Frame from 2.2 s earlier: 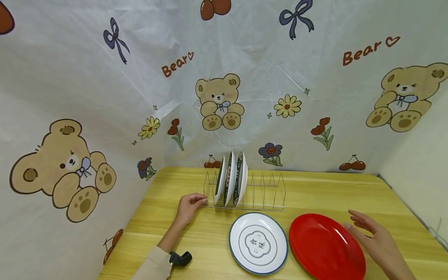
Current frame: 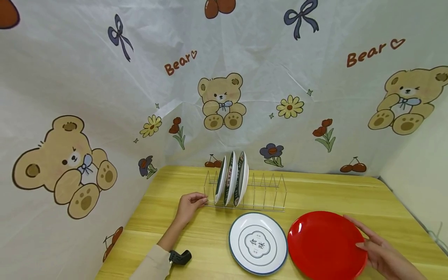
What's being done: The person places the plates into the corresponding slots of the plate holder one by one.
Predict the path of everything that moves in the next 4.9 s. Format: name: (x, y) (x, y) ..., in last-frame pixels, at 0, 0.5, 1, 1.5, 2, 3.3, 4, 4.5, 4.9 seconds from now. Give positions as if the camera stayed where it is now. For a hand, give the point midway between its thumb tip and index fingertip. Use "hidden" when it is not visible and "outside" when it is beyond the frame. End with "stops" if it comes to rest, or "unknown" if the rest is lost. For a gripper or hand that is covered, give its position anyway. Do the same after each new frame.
red plate: (327, 246) (326, 235) (321, 219) (314, 204) (304, 192) (271, 173) (257, 172) (253, 178) (252, 179)
right hand: (357, 232) (359, 218) (356, 204) (347, 191) (335, 181) (290, 162) (266, 163) (259, 167) (257, 169)

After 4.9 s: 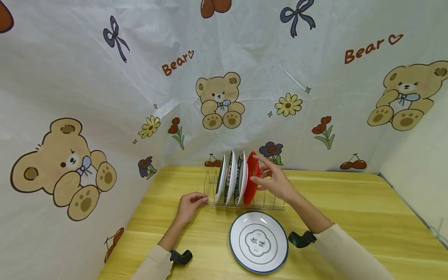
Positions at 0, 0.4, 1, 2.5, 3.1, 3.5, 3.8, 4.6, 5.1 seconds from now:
white plate with blue rim: (258, 242) (258, 242) (258, 242) (259, 244) (262, 241) (262, 238) (262, 238) (267, 236) (277, 222)
right hand: (256, 168) (255, 169) (266, 188) (275, 224) (277, 227) (278, 222) (277, 220) (281, 212) (298, 201)

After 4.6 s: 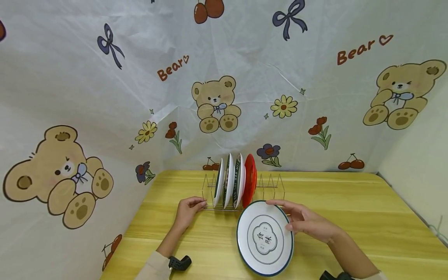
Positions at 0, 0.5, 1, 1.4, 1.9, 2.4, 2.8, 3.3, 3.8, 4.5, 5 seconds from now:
white plate with blue rim: (265, 238) (274, 224) (288, 204) (294, 185) (287, 177) (276, 175) (268, 175) (262, 181) stops
right hand: (279, 214) (295, 202) (317, 185) (323, 172) (309, 164) (291, 163) (278, 165) (268, 168) stops

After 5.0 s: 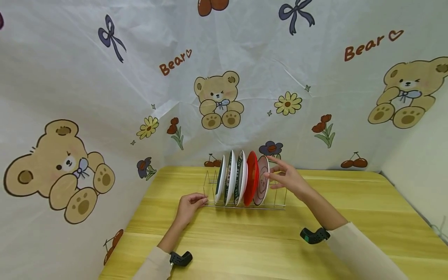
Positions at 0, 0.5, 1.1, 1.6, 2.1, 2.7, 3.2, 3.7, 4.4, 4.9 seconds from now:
red plate: (251, 178) (251, 178) (251, 178) (255, 178) (263, 176) (266, 176) (266, 176) (266, 175) (265, 161) (258, 159)
white plate with blue rim: (262, 180) (263, 181) (263, 181) (267, 179) (275, 176) (277, 175) (277, 175) (277, 175) (270, 155) (259, 153)
wire plate rack with plates: (245, 191) (245, 191) (245, 191) (248, 191) (251, 195) (253, 196) (253, 196) (252, 196) (251, 199) (253, 203)
left hand: (209, 199) (209, 197) (210, 198) (213, 204) (222, 216) (210, 192) (209, 166) (218, 172) (217, 186) (223, 197)
right hand: (269, 166) (289, 175) (289, 189) (290, 184) (292, 177) (297, 174) (287, 186) (279, 189) (283, 178) (284, 174)

